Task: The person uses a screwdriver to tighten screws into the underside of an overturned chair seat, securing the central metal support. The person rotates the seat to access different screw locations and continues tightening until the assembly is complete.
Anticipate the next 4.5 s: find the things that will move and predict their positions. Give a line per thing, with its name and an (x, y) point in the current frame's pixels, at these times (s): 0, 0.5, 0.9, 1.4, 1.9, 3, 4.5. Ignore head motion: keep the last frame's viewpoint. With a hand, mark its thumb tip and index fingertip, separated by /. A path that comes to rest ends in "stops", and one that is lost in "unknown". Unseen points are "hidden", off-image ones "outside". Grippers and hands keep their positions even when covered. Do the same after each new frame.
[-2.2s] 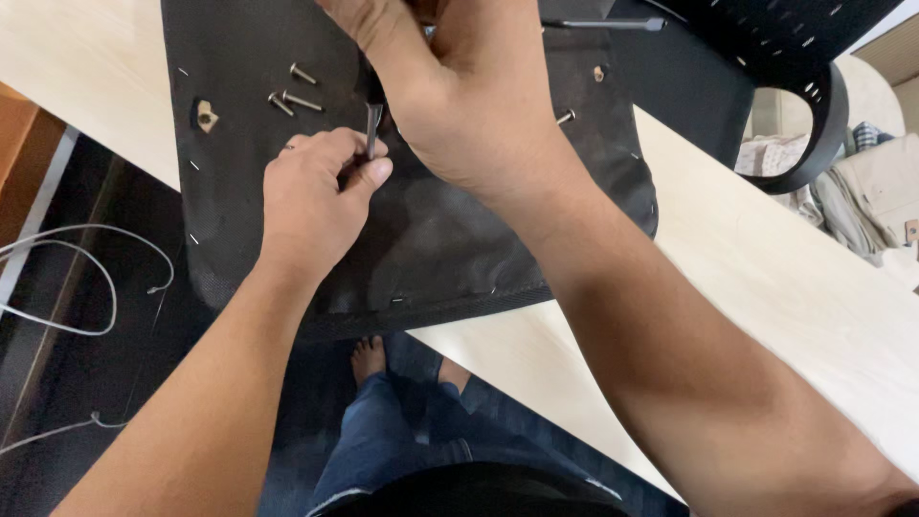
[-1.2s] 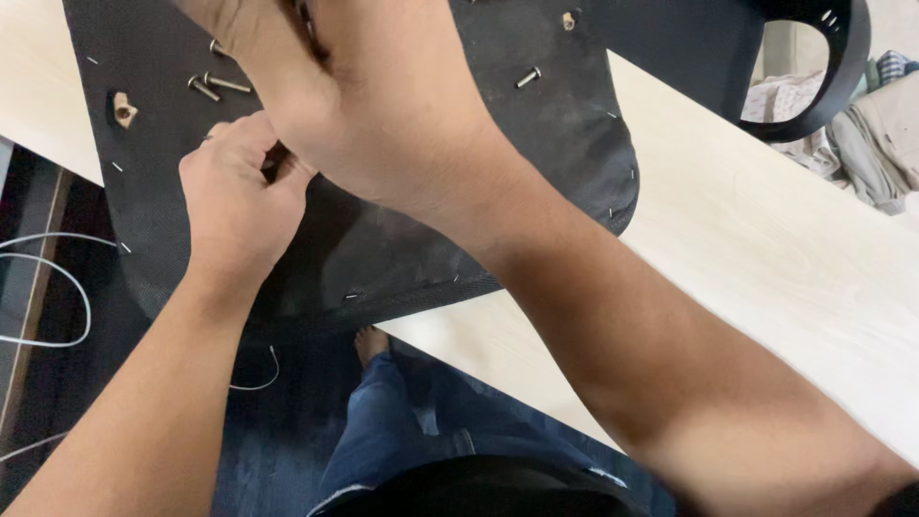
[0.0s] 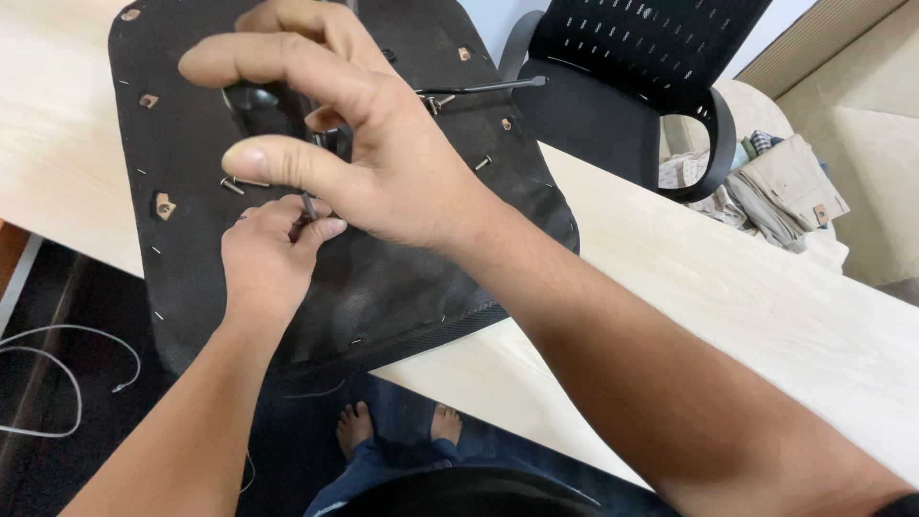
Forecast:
black-handled screwdriver: (280, 129) (269, 142) (286, 124) (288, 104) (300, 125) (290, 146) hidden
left hand: (341, 222)/(321, 216) (343, 225)/(317, 231) (334, 223)/(323, 214) (330, 223)/(316, 218) (330, 219)/(312, 218) (326, 219)/(314, 209) (351, 202)/(329, 176)
right hand: (256, 154)/(219, 82) (245, 193)/(214, 97) (240, 86)/(200, 1) (267, 54)/outside (281, 87)/(261, 15) (274, 112)/(213, 57) (299, 195)/(297, 171)

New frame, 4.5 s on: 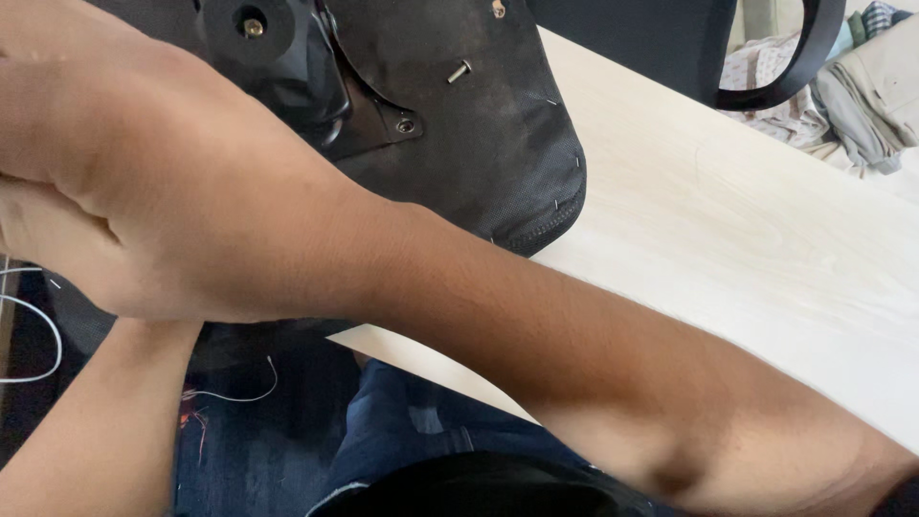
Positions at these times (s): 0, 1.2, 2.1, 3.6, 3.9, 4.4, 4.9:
black-handled screwdriver: hidden outside outside outside (13, 53) outside outside
metal screw: hidden hidden hidden hidden hidden (176, 147) (200, 163)
left hand: (238, 145)/(205, 105) (225, 152)/(199, 131) (220, 154)/(202, 146) (205, 146)/(200, 140) (210, 149)/(205, 143) (201, 152)/(187, 136) (229, 174)/(197, 141)

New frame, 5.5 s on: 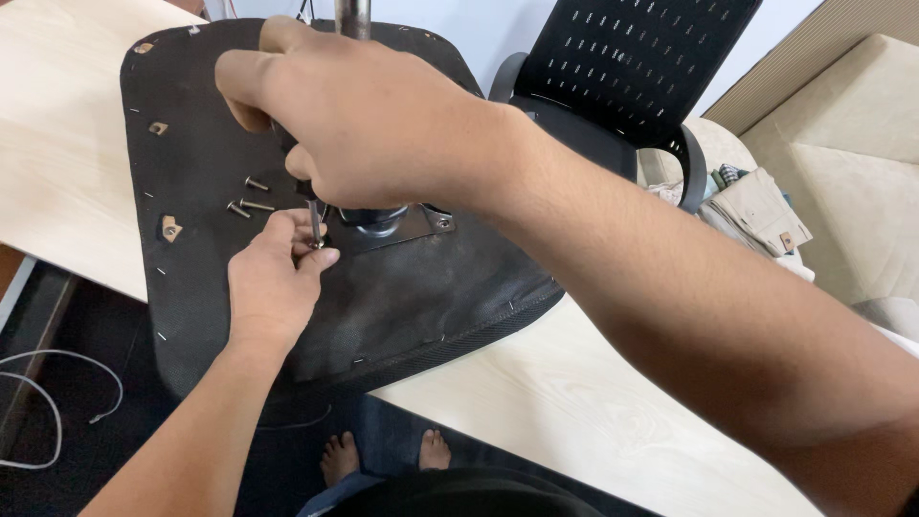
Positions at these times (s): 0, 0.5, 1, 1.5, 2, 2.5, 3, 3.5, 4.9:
black-handled screwdriver: (304, 180) (309, 180) (308, 182) (305, 177) (309, 207) (310, 213) (313, 192) (307, 189) (325, 188)
right hand: (301, 149)/(270, 112) (306, 147)/(283, 102) (290, 134)/(275, 79) (286, 130)/(296, 93) (281, 160)/(300, 112) (272, 152)/(282, 112) (296, 137)/(300, 95) (276, 144)/(284, 114) (323, 155)/(331, 123)

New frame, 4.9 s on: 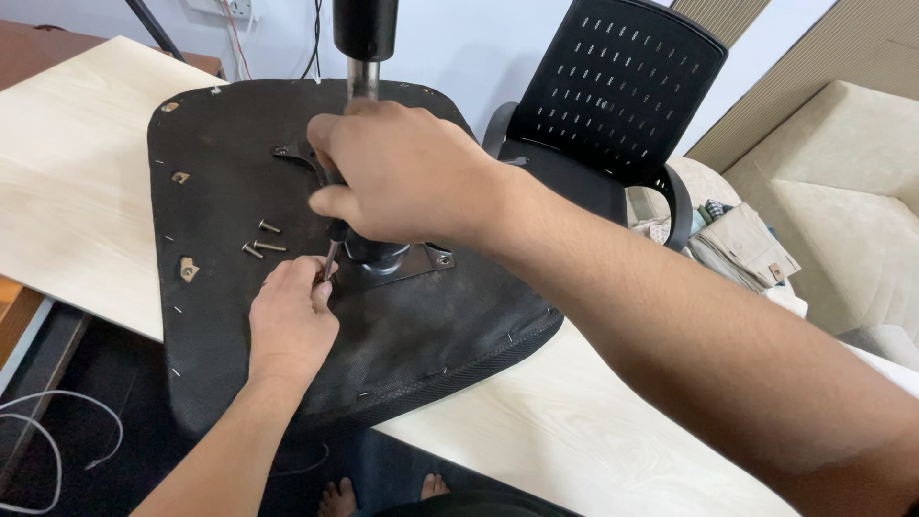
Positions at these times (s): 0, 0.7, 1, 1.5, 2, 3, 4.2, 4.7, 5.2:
black-handled screwdriver: (337, 230) (334, 202) (330, 231) (324, 252) (332, 222) (325, 221) (335, 232) stops
right hand: (336, 200)/(344, 171) (347, 201)/(319, 169) (315, 185)/(340, 160) (302, 196)/(325, 181) (325, 189)/(342, 176) (340, 225)/(303, 189) (333, 209)/(335, 184) (331, 215)/(322, 191) (334, 219)/(327, 188)

